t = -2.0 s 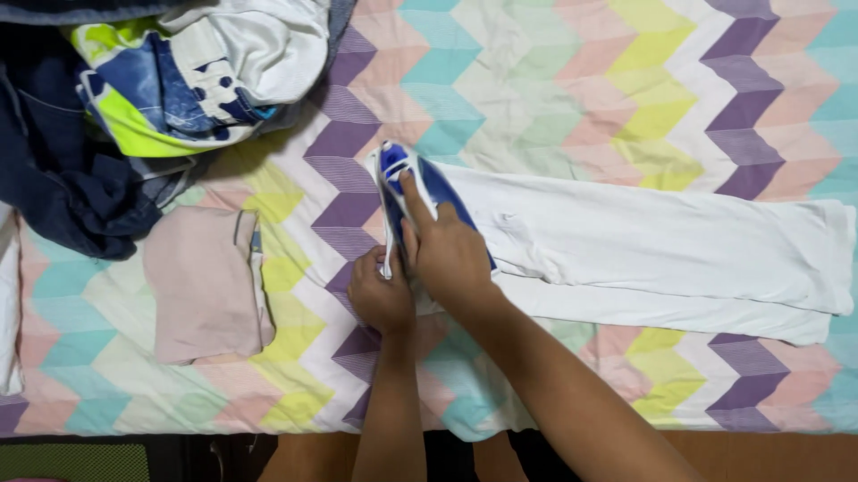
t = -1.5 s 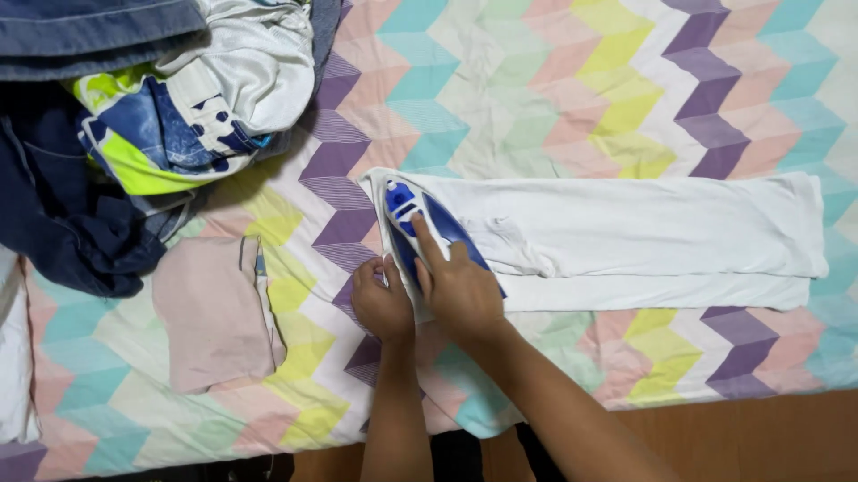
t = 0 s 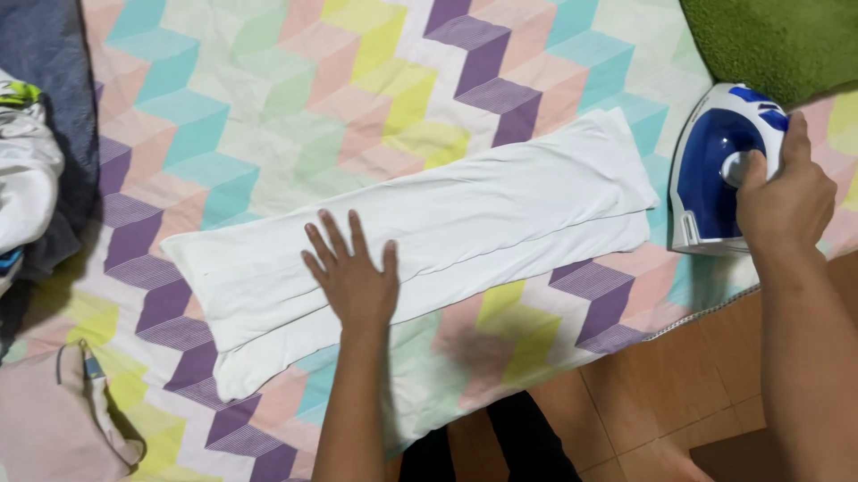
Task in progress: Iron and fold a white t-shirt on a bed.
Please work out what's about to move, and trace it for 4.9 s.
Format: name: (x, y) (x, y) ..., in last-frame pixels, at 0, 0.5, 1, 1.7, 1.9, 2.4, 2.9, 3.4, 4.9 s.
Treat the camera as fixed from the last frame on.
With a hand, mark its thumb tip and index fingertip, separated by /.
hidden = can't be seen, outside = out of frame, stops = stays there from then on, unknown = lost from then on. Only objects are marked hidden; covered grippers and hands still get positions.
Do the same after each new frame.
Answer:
white t-shirt: (418, 248) (418, 248) (426, 239) (371, 268) (362, 279) (362, 271) (355, 271) (352, 274) (364, 272)
left hand: (389, 245)/(348, 214) (568, 197)/(544, 147) (549, 153)/(553, 144) (443, 252)/(437, 232) (421, 254)/(406, 225) (425, 224)/(415, 230) (415, 270)/(427, 255) (426, 210)/(416, 187) (416, 284)/(404, 234)
right hand: (759, 165)/(808, 127) (614, 239)/(634, 226) (608, 197)/(620, 190) (493, 262)/(493, 235) (454, 270)/(466, 223) (465, 266)/(477, 229) (453, 270)/(468, 220) (458, 258)/(467, 209) (577, 235)/(590, 215)

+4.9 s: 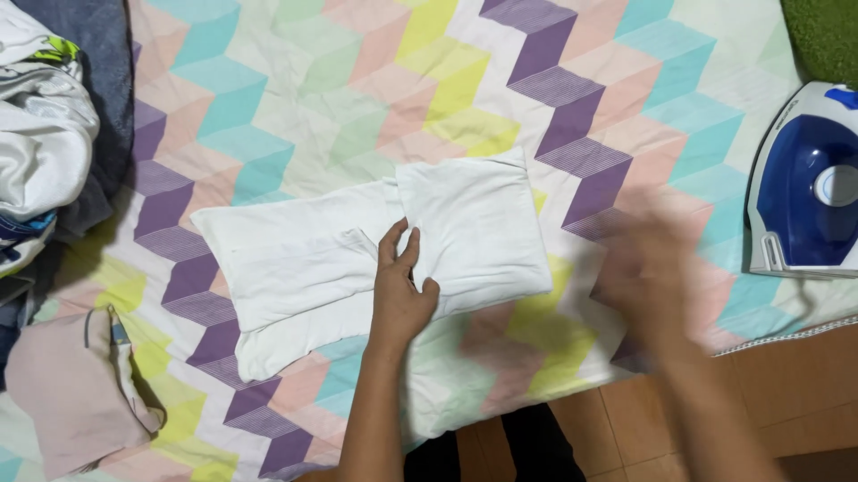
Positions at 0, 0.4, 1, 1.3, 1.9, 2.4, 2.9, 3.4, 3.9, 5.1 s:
white t-shirt: (369, 257) (369, 257) (369, 257) (369, 257) (369, 257) (369, 257) (369, 257) (369, 257) (369, 257) (319, 275)
blue and white iron: (815, 187) (832, 189) (527, 247) (524, 199) (524, 278) (450, 278) (421, 295) (407, 298) (727, 250) (712, 239)
left hand: (427, 282)/(419, 226) (435, 213)/(396, 190) (477, 242)/(466, 197) (458, 255)/(449, 212) (451, 280)/(418, 236) (422, 282)/(391, 241) (395, 291)/(381, 248) (390, 292)/(371, 247) (481, 276)/(421, 229) (278, 346)/(254, 293)
right hand: (609, 249)/(628, 229) outside/(843, 198) (535, 258)/(541, 238) (535, 198)/(543, 185) (538, 264)/(538, 251) (472, 269)/(473, 263) (433, 284)/(441, 274) (414, 305)/(425, 281) (734, 267)/(733, 258) (339, 271)/(357, 222)

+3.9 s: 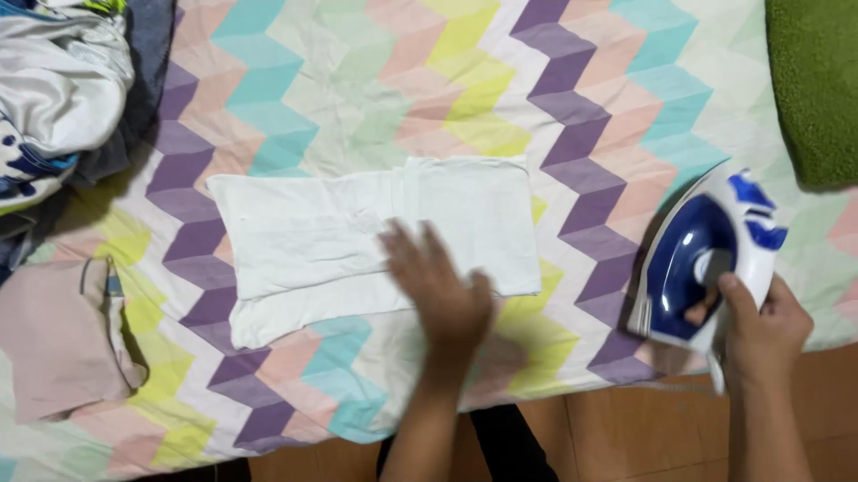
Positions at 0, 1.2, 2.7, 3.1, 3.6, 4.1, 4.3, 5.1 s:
white t-shirt: (378, 244) (316, 263) (373, 257) (365, 252) (353, 247) (355, 250) (346, 260) (376, 254)
left hand: (481, 273)/(427, 222) (272, 328)/(253, 273) (316, 261)/(308, 250) (416, 251)/(388, 221) (421, 154)/(411, 166) (408, 239)/(385, 195) (386, 232)/(364, 197) (322, 226)/(311, 220)
right hand: (712, 281)/(711, 273) (343, 257)/(364, 211) (438, 280)/(451, 273) (452, 269)/(450, 258) (419, 282)/(433, 286) (423, 281)/(428, 302) (419, 287)/(424, 301) (331, 322)/(319, 289)

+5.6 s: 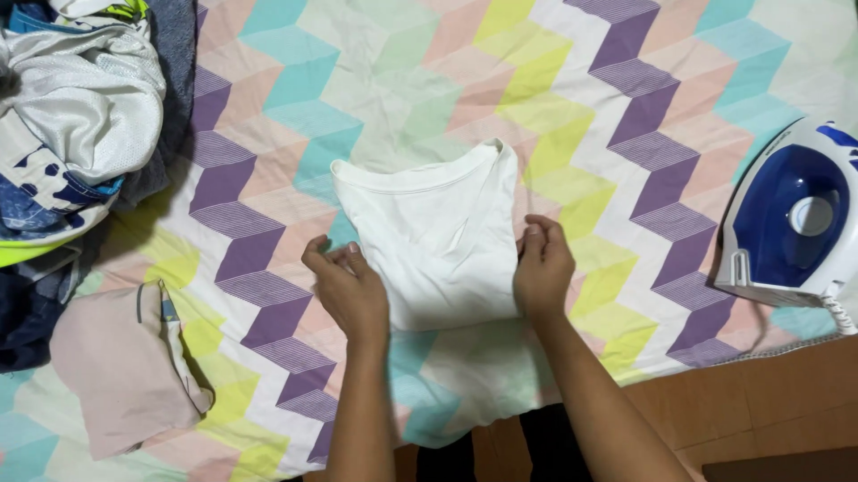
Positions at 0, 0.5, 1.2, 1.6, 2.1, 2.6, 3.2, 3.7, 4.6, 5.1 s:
white t-shirt: (436, 241) (436, 248) (436, 248) (436, 248) (436, 248) (436, 248) (436, 248) (433, 256) (430, 258) (440, 252)
blue and white iron: (798, 217) (798, 217) (521, 313) (522, 239) (516, 249) (593, 387) (431, 294) (412, 312) (417, 326) (498, 279)
left hand: (362, 251)/(337, 243) (461, 231)/(448, 235) (472, 277)/(486, 223) (464, 273)/(481, 217) (464, 272)/(476, 229) (439, 285)/(463, 243) (443, 253)/(449, 252) (381, 328)/(378, 325) (390, 333)/(377, 338) (399, 321)/(380, 326)
right hand: (533, 231)/(528, 224) (844, 239)/outside (537, 343)/(530, 323) (523, 251)/(521, 249) (514, 257)/(519, 253) (587, 428)/(598, 397) (398, 342)/(424, 316) (393, 344)/(422, 332) (376, 364)/(413, 322) (494, 301)/(507, 282)

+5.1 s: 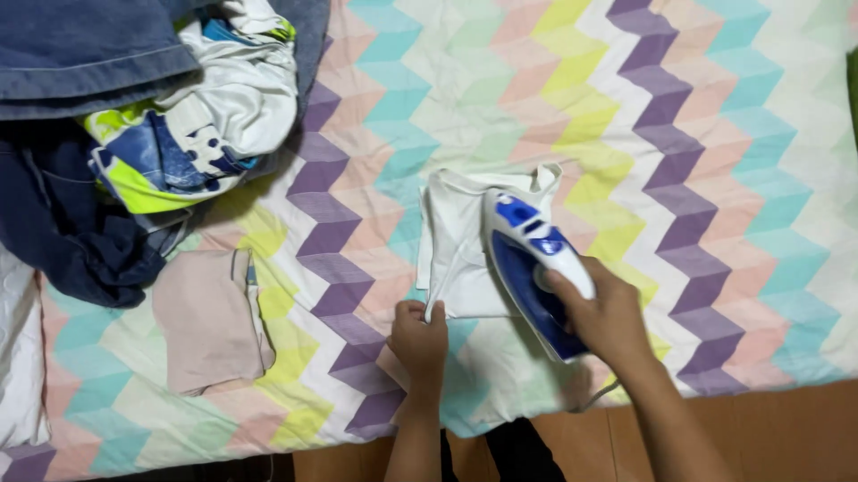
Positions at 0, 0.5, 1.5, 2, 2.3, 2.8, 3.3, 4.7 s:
white t-shirt: (485, 248) (465, 238) (469, 240) (469, 240) (471, 250) (486, 324) (527, 393) outside
blue and white iron: (539, 272) (578, 264) (637, 227) stops
left hand: (441, 304)/(422, 308) (415, 183)/(394, 177) (472, 242)/(461, 229) (464, 221)/(418, 191) (435, 268)/(390, 262) (450, 355)/(437, 341) (452, 421)/(445, 359) (559, 460)/(620, 412)
right hand: (548, 274)/(555, 265) (613, 261)/(602, 266) (537, 191)/(547, 169) (588, 226)/(628, 191) (512, 263)/(516, 261) (523, 334)/(525, 318) (575, 409)/(602, 318) outside

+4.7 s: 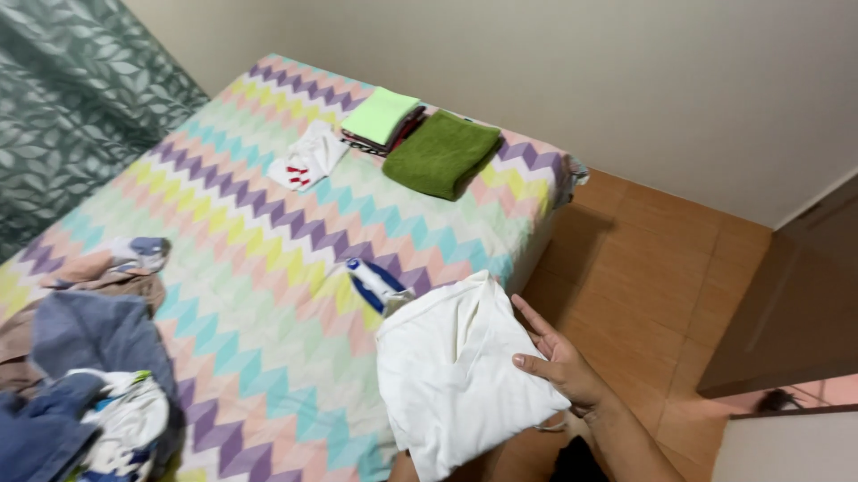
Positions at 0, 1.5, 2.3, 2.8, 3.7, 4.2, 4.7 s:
white t-shirt: (463, 372) (518, 185) (456, 167) (391, 125) (391, 125) (391, 125) hidden
left hand: (381, 396)/(411, 365) (512, 196)/(480, 186) (461, 169)/(447, 163) (464, 183)/(448, 181) (562, 292)/(539, 298) (517, 481)/outside outside
right hand: (512, 361)/(512, 300) (556, 172)/(542, 161) (488, 150)/(482, 146) (503, 161)/(494, 143) (588, 208)/(568, 214) (495, 365)/(478, 376) outside

